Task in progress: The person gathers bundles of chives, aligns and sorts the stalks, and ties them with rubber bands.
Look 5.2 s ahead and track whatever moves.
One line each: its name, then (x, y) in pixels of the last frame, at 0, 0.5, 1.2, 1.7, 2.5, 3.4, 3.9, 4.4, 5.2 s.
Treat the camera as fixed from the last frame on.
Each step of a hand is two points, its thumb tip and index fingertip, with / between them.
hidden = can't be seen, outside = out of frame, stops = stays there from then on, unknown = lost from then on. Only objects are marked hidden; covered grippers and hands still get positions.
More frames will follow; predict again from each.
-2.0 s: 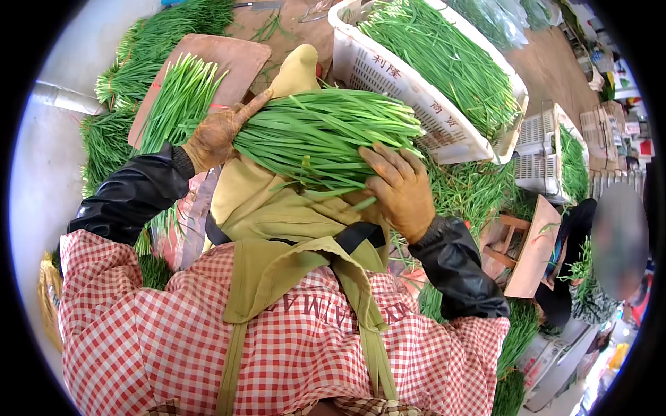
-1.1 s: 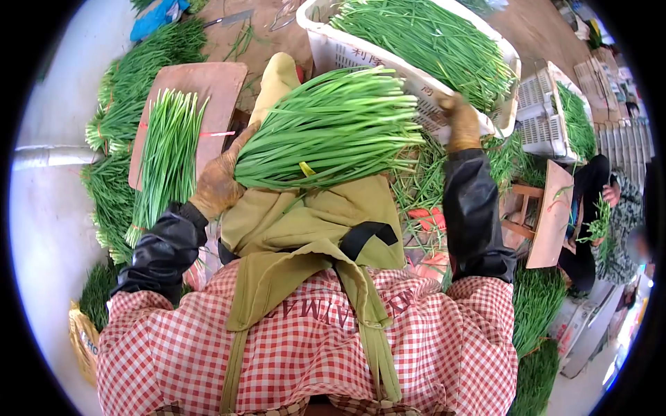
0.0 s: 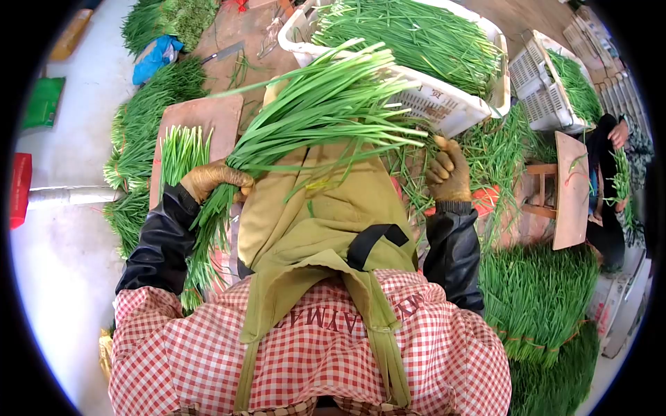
bunch of green chives: (310, 112) (303, 110) (306, 116) (317, 131) (364, 160) (337, 176) (335, 173) (349, 148) (335, 130)
left hand: (250, 181)/(251, 188) (241, 180)/(249, 172) (231, 166)/(234, 170) (262, 189)/(263, 143) (270, 183)/(301, 166) (263, 202)/(286, 176) (268, 193)/(289, 163) (284, 186)/(277, 140) (251, 195)/(263, 200)
right hand: (456, 139)/(438, 140) (349, 115)/(343, 117) (374, 120)/(365, 124) (483, 134)/(468, 136) (462, 117)/(451, 111) (434, 95)/(434, 106) (385, 117)/(378, 113) (480, 146)/(485, 142) (452, 167)/(447, 160)

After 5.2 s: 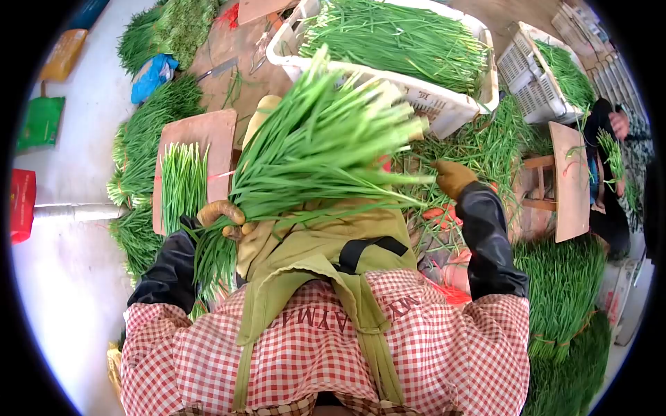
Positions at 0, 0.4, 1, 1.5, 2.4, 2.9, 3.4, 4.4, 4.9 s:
bunch of green chives: (317, 148) (309, 141) (302, 153) (308, 157) (362, 127) (380, 50) (307, 175) (352, 170) (349, 168)
left hand: (239, 217)/(251, 221) (240, 216)/(257, 221) (250, 232)/(268, 220) (255, 237)/(272, 220) (293, 98)/(323, 89) (271, 93)/(306, 22) (228, 258)/(241, 204) (323, 115)/(360, 133) (326, 124)/(353, 128)
right hand: (439, 174)/(435, 167) (429, 95)/(414, 91) (404, 115)/(405, 105) (371, 102)/(394, 92) (407, 188)/(408, 190) (391, 108)/(357, 101) (408, 88)/(354, 69) (421, 182)/(426, 171) (478, 153)/(471, 151)

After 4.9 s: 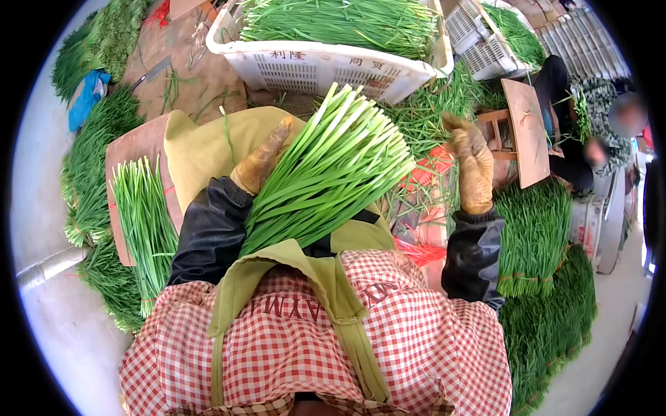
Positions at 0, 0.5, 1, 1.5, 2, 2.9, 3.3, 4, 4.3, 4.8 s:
bunch of green chives: (325, 172) (322, 182) (331, 192) (308, 211) (333, 187) (345, 191) (357, 181) (321, 223) (333, 163) hidden
left hand: (289, 128)/(323, 130) (289, 128)/(333, 147) (339, 188)/(352, 155) (330, 193)/(334, 150) (307, 141)/(334, 148) (331, 164)/(341, 158) (371, 171)/(358, 139) (352, 190)/(337, 143) (241, 221)/(274, 206) unknown
right hand: (453, 138)/(445, 135) (389, 166)/(375, 149) (488, 168)/(495, 166) (312, 148)/(321, 157) (442, 184)/(411, 164) (435, 155)/(405, 113) (418, 125)/(378, 104) (376, 127)/(369, 115) (508, 24)/(494, 20) unknown

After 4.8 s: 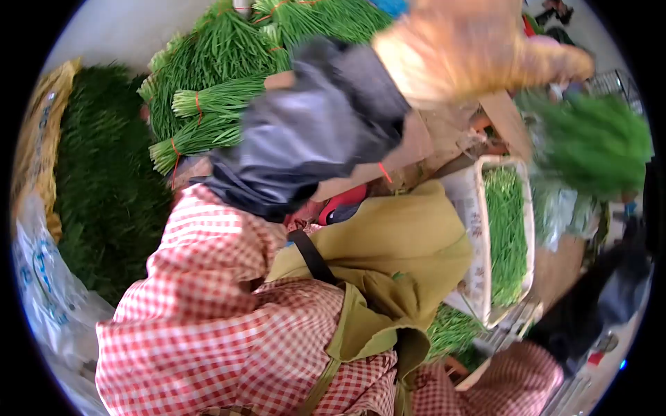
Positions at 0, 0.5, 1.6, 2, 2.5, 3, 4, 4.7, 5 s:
bunch of green chives: (588, 140) (312, 96) (332, 133) (316, 135) (324, 126) (303, 118) (318, 129) stops
red tie band: (384, 172) hidden (369, 154) (350, 107) (367, 106) (364, 117) (344, 78) stops
left hand: (555, 98)/(550, 58) (354, 105)/(354, 52) (351, 110)/(342, 77) (348, 114)/(342, 90) (357, 114)/(353, 93) (347, 129)/(347, 83) (339, 78)/(332, 79) (342, 82)/(342, 81) (341, 82)/(341, 82)

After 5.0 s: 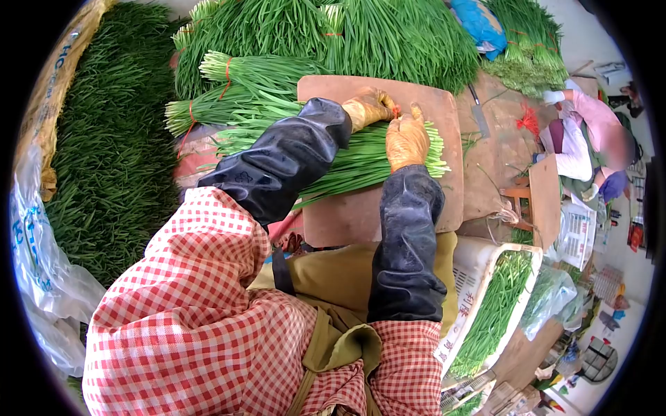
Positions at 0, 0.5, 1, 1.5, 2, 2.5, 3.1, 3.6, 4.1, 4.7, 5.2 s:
bunch of green chives: (349, 158) (338, 156) (303, 148) (328, 168) (330, 185) (334, 177) (348, 180) (325, 151) (334, 156) (361, 186) (499, 158)
red tie band: (395, 111) (388, 116) (395, 141) (401, 169) (402, 182) (400, 178) (398, 176) (404, 155) (430, 179) (419, 184) (412, 188)
left hand: (392, 116)/(393, 114) (398, 118)/(396, 117) (391, 150)/(392, 139) (264, 83)/(280, 69) (320, 160)/(341, 136) (421, 157)/(413, 149) (432, 140)/(429, 133) (376, 190)/(392, 129) (381, 189)/(405, 135) (396, 175)/(410, 152) (440, 136)/(443, 135)
right hand: (395, 121)/(400, 121) (390, 122)/(401, 118) (398, 155)/(407, 133) (390, 192)/(383, 198) (387, 205)/(381, 204) (386, 200)/(379, 198) (378, 200)/(373, 198) (402, 159)/(392, 168) (415, 188)/(402, 192) (466, 231)/(486, 219) (463, 163)/(460, 151)

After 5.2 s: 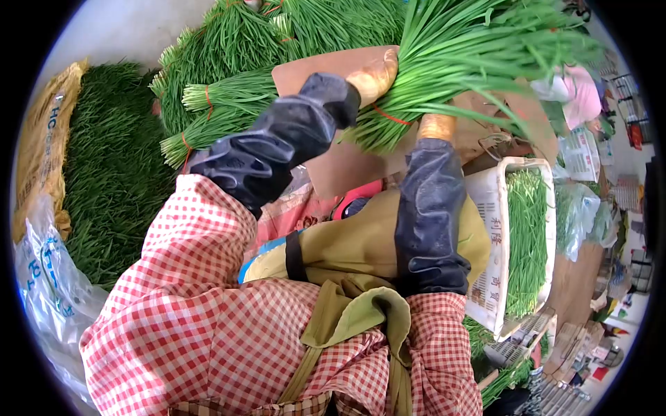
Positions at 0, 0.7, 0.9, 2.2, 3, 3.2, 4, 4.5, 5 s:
bunch of green chives: (447, 60) (384, 104) (384, 106) (398, 101) (389, 118) (397, 120) (401, 130) (396, 124) (382, 80)
red tie band: (390, 115) (367, 127) (368, 137) (370, 115) (364, 127) (363, 122) (381, 136) (369, 129) (353, 90)
left hand: (390, 60)/(397, 65) (344, 122)/(355, 117) (353, 130)/(358, 125) (374, 127)/(362, 88) (351, 114)/(350, 99) (350, 116)/(364, 111) (375, 121)/(367, 113) (372, 140)/(354, 100) (344, 114)/(337, 60)
right hand: (421, 76)/(416, 72) (384, 149)/(391, 141) (385, 160)/(389, 152) (358, 142)/(358, 132) (400, 102)/(407, 96) (370, 134)/(385, 131) (369, 155)/(369, 169) (345, 165)/(344, 176) (389, 91)/(379, 90)

